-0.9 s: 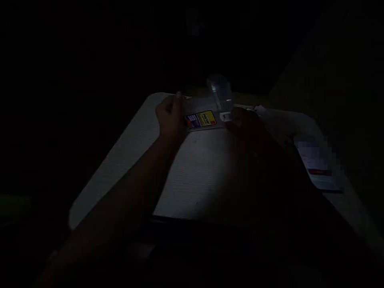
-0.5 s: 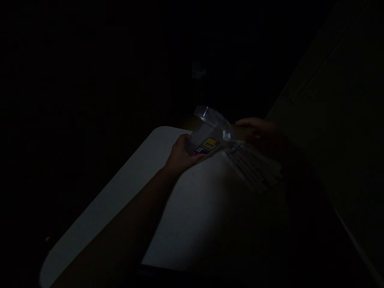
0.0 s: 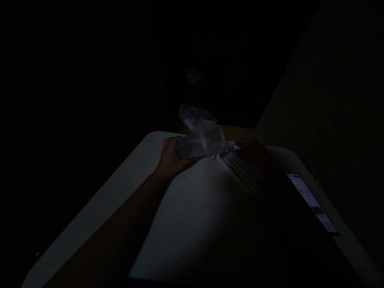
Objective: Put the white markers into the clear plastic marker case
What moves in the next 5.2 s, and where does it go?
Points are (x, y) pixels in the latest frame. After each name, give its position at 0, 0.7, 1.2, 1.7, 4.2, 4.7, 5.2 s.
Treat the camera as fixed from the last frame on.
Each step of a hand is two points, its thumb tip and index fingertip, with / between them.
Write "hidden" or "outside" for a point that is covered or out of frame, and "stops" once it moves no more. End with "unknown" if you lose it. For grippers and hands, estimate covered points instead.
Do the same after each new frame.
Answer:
white marker with green cap: hidden hidden hidden (230, 136) (206, 152) stops
white marker with purple cap: hidden hidden hidden hidden hidden (242, 138) (244, 129)

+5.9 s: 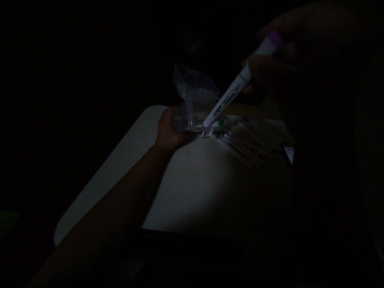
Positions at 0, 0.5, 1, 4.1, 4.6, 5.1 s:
white marker with green cap: (210, 124) (211, 124) hidden (218, 123) stops
white marker with purple cap: (242, 81) (223, 104) (214, 119) (204, 124) (203, 124) (210, 124)
right hand: (252, 56)/(244, 43) (231, 96)/(216, 89) (222, 119)/(210, 118) unknown

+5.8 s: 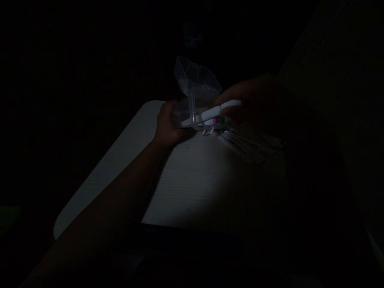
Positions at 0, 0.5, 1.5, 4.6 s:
white marker with orange cap: (213, 113) (198, 124) (196, 122) hidden
left hand: (196, 133)/(177, 106) (196, 125)/(179, 107) (196, 133)/(177, 107) (195, 119)/(179, 105)
right hand: (220, 111)/(208, 109) (210, 127)/(202, 133) (216, 119)/(191, 115) (204, 120)/(195, 116)

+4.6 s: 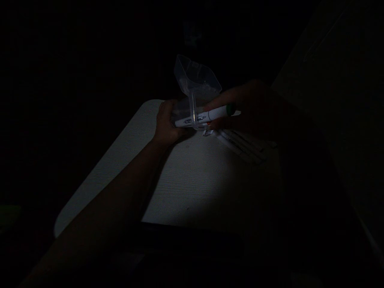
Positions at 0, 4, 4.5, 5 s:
white marker with dark green cap: (206, 117) (190, 121) stops
left hand: (194, 119)/(179, 104) (197, 132)/(179, 108) (196, 131)/(179, 106) (195, 129)/(179, 109)

